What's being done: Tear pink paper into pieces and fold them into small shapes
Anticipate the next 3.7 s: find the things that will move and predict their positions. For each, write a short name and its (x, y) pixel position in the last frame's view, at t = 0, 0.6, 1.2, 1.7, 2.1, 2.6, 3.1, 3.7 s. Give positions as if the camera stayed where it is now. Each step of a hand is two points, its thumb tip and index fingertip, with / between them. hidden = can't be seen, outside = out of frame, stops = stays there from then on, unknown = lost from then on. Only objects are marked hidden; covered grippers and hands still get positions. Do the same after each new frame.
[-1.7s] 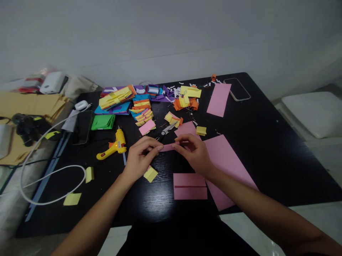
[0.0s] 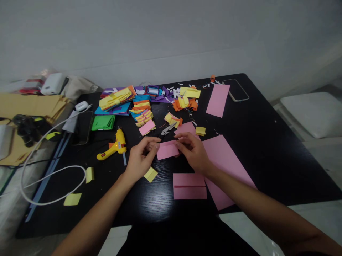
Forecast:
small folded pink paper strip: (168, 149) (169, 157) (169, 156) (168, 154) (168, 153) (168, 153) (168, 155) (169, 161)
left hand: (159, 145)/(160, 141) (166, 155)/(167, 149) (162, 152)/(165, 150) (165, 154)/(169, 150) (165, 154)/(166, 150) (160, 152)/(163, 149) (161, 154)/(163, 151) (168, 156)/(170, 154)
right hand: (174, 142)/(175, 138) (172, 146)/(170, 146) (170, 150)/(169, 143) (172, 154)/(166, 141) (172, 154)/(167, 142) (173, 155)/(168, 143) (172, 158)/(168, 144) (170, 152)/(167, 147)

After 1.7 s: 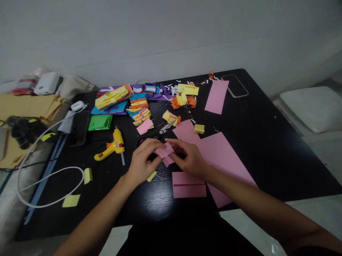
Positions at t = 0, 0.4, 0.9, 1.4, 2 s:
small folded pink paper strip: (166, 153) (167, 152) (166, 152) (166, 154) (167, 160)

